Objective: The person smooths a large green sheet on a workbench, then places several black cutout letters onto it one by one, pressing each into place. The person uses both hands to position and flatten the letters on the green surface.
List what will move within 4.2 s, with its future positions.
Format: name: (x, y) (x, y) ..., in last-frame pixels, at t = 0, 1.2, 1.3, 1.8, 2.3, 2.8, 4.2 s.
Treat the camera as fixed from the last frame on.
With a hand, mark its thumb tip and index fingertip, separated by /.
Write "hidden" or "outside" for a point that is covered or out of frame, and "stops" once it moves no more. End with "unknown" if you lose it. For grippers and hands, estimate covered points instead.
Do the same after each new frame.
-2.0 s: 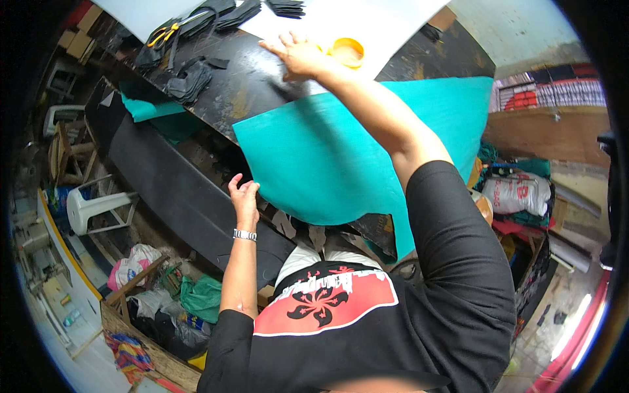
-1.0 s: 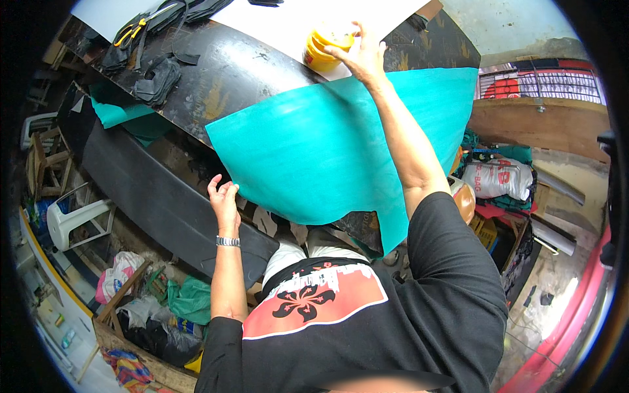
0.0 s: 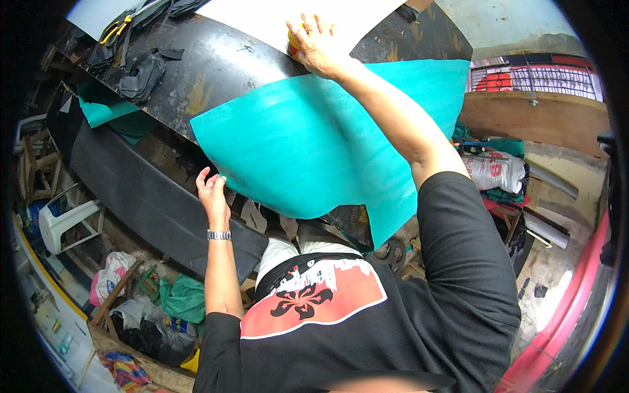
large green sheet: (326, 140) (326, 139) (326, 139) (327, 139) (344, 143) (340, 145) (358, 133)
yellow glue jar: (298, 49) (300, 40) (300, 41) (297, 44) (443, 141) (386, 205) (394, 195)
yellow jar lid: (303, 39) (307, 29) (308, 28) (391, 77) (457, 139) (399, 209) (410, 194)
left hand: (223, 177)/(208, 167) (223, 171)/(207, 161) (222, 171)/(206, 161) (215, 162)/(199, 154) (198, 167)/(184, 161) (191, 159)/(178, 152) (335, 61)/(343, 48)
right hand: (295, 52)/(286, 21) (301, 18)/outside (306, 16)/outside (283, 32)/outside (439, 137)/(480, 119) (374, 219)/(414, 185) (413, 210)/(417, 223)

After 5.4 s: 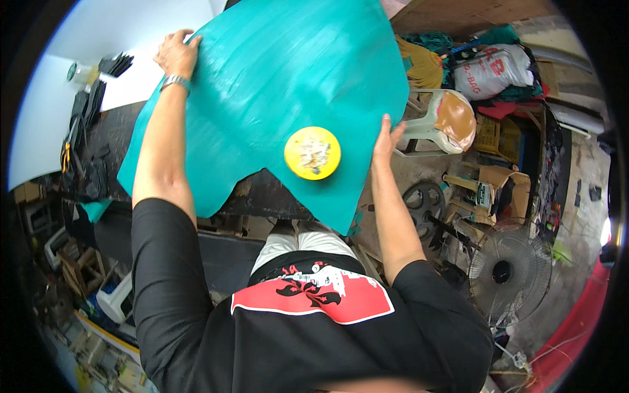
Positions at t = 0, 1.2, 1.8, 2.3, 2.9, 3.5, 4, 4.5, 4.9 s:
large green sheet: (280, 93) (256, 107) (257, 101) stops
black leather scrap: hidden hidden hidden hidden hidden hidden hidden (229, 284) (246, 274)
left hand: (198, 37)/(189, 33) (120, 129)/(129, 127) (162, 101)/(167, 102) (185, 182)/(186, 158) (179, 202)/(192, 164) (246, 241)/(241, 197) (250, 192)/(270, 159) (239, 252)/(231, 243) (244, 275)/(232, 266)
right hand: (387, 115)/(408, 119) (410, 119)/(432, 120) (431, 103)/(446, 103) (226, 138)/(199, 124) (194, 223)/(187, 179) (259, 268)/(238, 214) (274, 255)/(271, 190) (259, 235)/(257, 197) (270, 246)/(256, 214)

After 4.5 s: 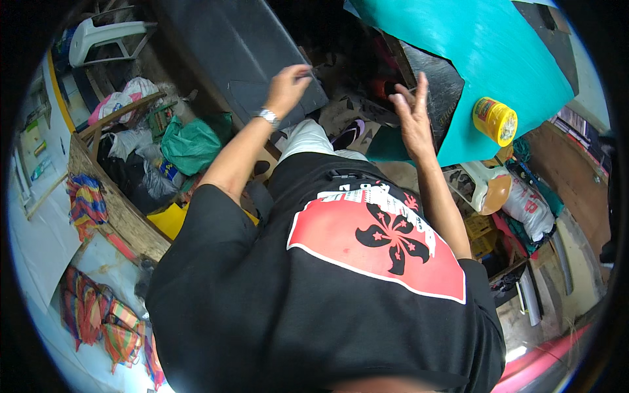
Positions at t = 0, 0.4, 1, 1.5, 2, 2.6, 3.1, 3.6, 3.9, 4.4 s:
black leather scrap: (258, 98) (270, 109) (336, 69) (316, 66) (328, 61) (342, 66) (328, 56) (340, 67) (337, 27) (320, 41)
left hand: (311, 83)/(311, 69) (259, 108)/(261, 89) (305, 81)/(311, 78) (280, 66)/(259, 63) (312, 71)/(318, 64) (307, 67)/(304, 63) (318, 59)/(320, 69) (319, 61)/(321, 73) (305, 29)/(327, 43) (295, 32)/(308, 40)
right hand: (399, 96)/(424, 75) (360, 110)/(381, 78) (346, 96)/(356, 54) (343, 83)/(338, 71) (378, 64)/(364, 64) (351, 68)/(342, 76) (321, 117)/(314, 93) (308, 119)/(316, 94) (315, 64)/(303, 59) (327, 94)/(310, 65)

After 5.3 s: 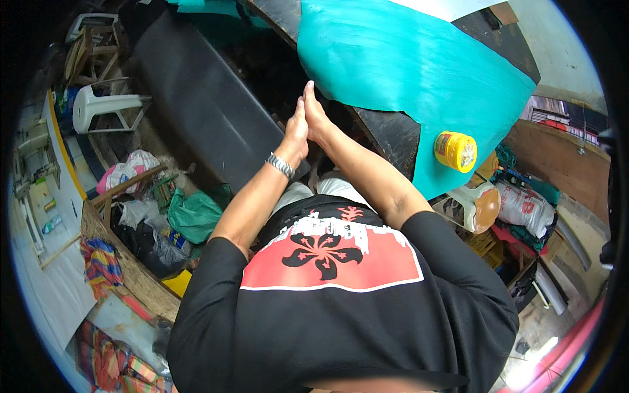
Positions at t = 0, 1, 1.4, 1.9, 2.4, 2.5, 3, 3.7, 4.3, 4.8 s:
left hand: (296, 99)/(305, 101) (295, 105)/(300, 102) (277, 102)/(291, 105) (284, 101)/(291, 103) (289, 116)/(292, 119) (282, 108)/(284, 107) (256, 109)/(271, 103) (277, 115)/(286, 108) (241, 106)/(258, 90) (237, 113)/(247, 98)

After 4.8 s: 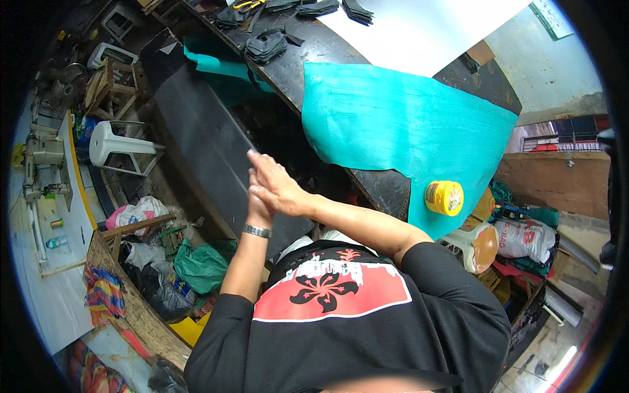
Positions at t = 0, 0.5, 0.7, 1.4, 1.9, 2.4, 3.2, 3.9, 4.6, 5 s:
black U-shaped cutout: hidden hidden hidden hidden (261, 40) (255, 42) (254, 42) (253, 41) (287, 20) (343, 15)
left hand: (249, 173)/(258, 160) (243, 164)/(255, 151) (261, 160)/(274, 155) (232, 137)/(246, 128) (243, 103)/(247, 113) (253, 63)/(242, 45) (256, 61)/(246, 44) (258, 57)/(241, 39) stops
right hand: (250, 194)/(249, 157) (239, 169)/(239, 144) (249, 138)/(263, 126) (229, 120)/(234, 99) (268, 70)/(268, 35) (268, 56)/(255, 36) (264, 50)/(246, 36) (264, 55)/(241, 44) (305, 11)/outside (356, 6)/outside

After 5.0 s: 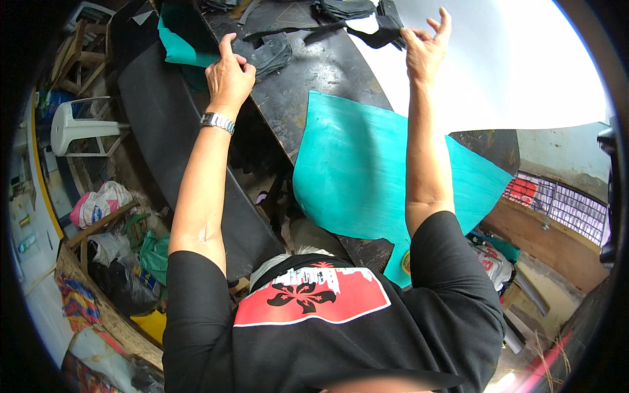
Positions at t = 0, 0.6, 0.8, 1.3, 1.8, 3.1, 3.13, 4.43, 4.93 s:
black U-shaped cutout: (381, 35) (386, 52) (392, 70) (373, 82) (342, 85) (336, 111) (336, 111) (344, 109) (343, 109)
long black strip: (295, 29) (326, 39) (324, 43) (286, 39) (231, 41) stops
left hand: (247, 65)/(233, 35) (291, 31)/(291, 17) (287, 28)/(287, 23) (299, 29)/outside (332, 90)/(329, 80) (318, 108)/(304, 89) (318, 108)/(304, 89) (319, 122)/(333, 108) (325, 121)/(334, 110)
right hand: (402, 29)/(440, 12) (401, 52)/(441, 24) (404, 73)/(443, 39) (379, 91)/(410, 48) (381, 98)/(429, 64) (351, 114)/(371, 87) (351, 113)/(371, 87) (355, 130)/(363, 94) (350, 123)/(367, 95)

